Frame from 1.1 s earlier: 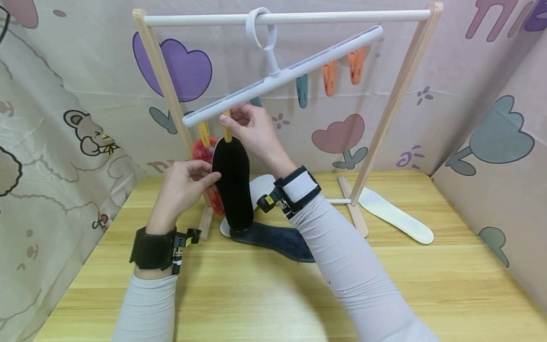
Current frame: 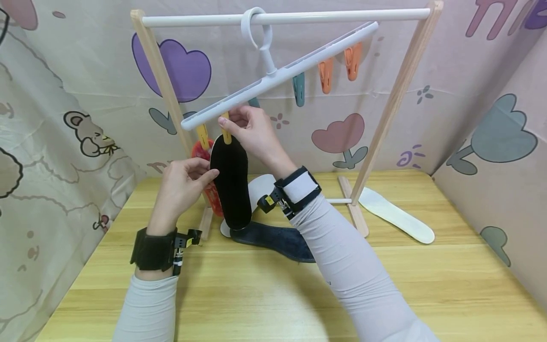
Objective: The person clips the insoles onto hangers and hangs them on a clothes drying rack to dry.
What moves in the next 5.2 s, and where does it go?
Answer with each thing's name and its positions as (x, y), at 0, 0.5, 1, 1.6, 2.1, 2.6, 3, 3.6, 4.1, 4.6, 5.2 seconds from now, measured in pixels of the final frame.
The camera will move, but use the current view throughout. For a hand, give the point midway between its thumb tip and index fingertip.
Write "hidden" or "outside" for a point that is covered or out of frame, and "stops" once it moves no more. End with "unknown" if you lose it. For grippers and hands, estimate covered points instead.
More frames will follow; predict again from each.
black insole: (232, 181) (233, 180) (236, 178) (240, 173) (240, 171) (243, 169) (241, 156) stops
left hand: (216, 171) (217, 172) (220, 172) (219, 172) (215, 172) (220, 177) (242, 182) (271, 180) (264, 175) (254, 178) (251, 181)
right hand: (222, 116) (222, 118) (226, 120) (237, 128) (249, 140) (258, 149) (263, 156) (272, 167) (272, 176) (274, 189) (275, 197)

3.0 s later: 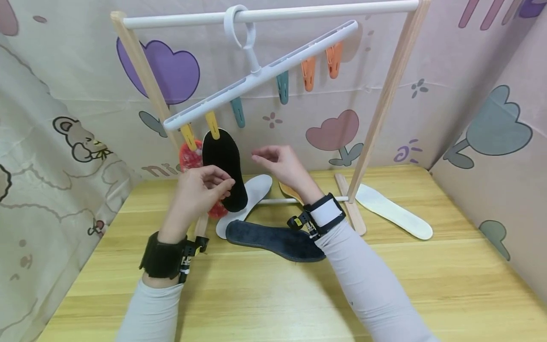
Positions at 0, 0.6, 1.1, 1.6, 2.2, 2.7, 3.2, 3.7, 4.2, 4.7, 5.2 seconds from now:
white insole: (250, 197) (250, 197) (250, 197) (250, 197) (251, 199) (251, 198) (252, 198) (254, 197) (259, 191) (259, 184) (258, 177)
left hand: (233, 183) (264, 180) (257, 175) (248, 178) (245, 181) (242, 191) (242, 194) (249, 183) (250, 180) (248, 177) (248, 172)
right hand: (256, 156) (265, 167) (266, 176) (268, 189) (269, 197) (269, 200) (270, 201) (272, 189) (274, 179) (273, 173) (274, 167)

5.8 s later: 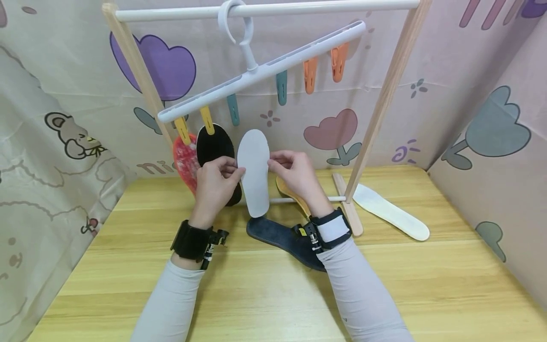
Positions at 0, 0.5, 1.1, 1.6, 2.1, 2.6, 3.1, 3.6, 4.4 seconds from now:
left hand: (244, 167) (244, 169) (244, 172) (242, 170) (239, 170) (234, 169) stops
right hand: (271, 160) (272, 158) (272, 159) (271, 160) (269, 161) (263, 153) (244, 121) (235, 100) (231, 100)

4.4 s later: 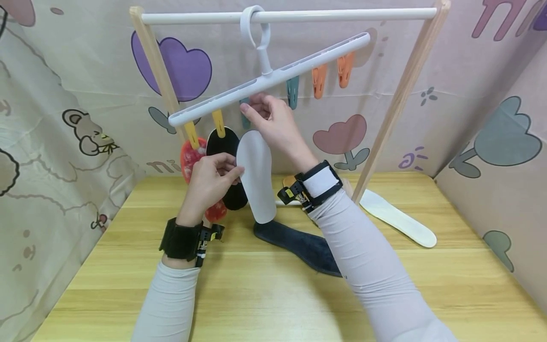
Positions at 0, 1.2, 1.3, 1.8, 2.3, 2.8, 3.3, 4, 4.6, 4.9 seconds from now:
white insole: (256, 177) (255, 172) (255, 172) (255, 172) (255, 170) (255, 169) (256, 166) (254, 162) (253, 160) (253, 157)
right hand: (246, 102) (249, 104) (249, 103) (248, 104) (249, 104) (249, 105) (251, 105) (262, 116) (272, 129) (278, 134)

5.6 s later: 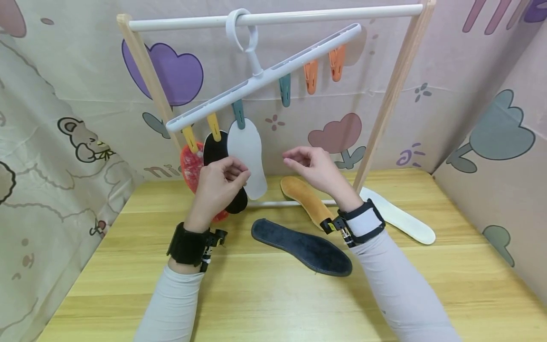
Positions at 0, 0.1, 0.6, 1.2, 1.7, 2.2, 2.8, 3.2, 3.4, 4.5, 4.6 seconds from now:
dark blue plush insole: (301, 244) (301, 244) (301, 244) (301, 244) (301, 245) (301, 245) (302, 248) (300, 249) (299, 249) (294, 237) (294, 234)
left hand: (250, 174) (255, 175) (280, 194) (299, 216) (305, 225) (309, 230) (310, 237) (306, 238) (304, 239) (296, 230) (296, 228)
right hand: (288, 160) (290, 166) (300, 207) (315, 252) (321, 271) (323, 273) (324, 274) (324, 273) (324, 273) (322, 259) (321, 257)

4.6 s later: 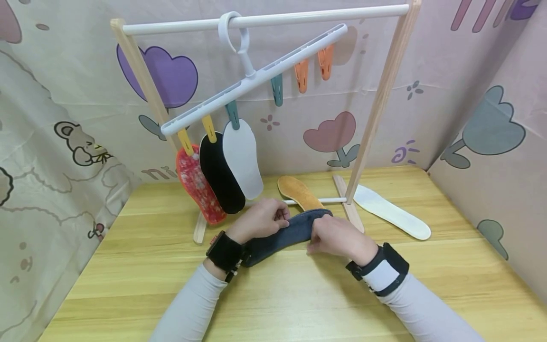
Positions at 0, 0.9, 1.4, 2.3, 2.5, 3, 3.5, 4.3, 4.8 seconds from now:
dark blue plush insole: (291, 233) (292, 216) (293, 205) (295, 196) (296, 196) (297, 195) (298, 195) (296, 191) (291, 188)
left hand: (293, 226) (292, 212) (292, 206) (290, 199) (289, 199) (289, 200) (289, 200) (285, 190) (280, 184)
right hand: (317, 255) (317, 230) (313, 206) (315, 192) (317, 190) (318, 190) (318, 190) (316, 186) (314, 182)

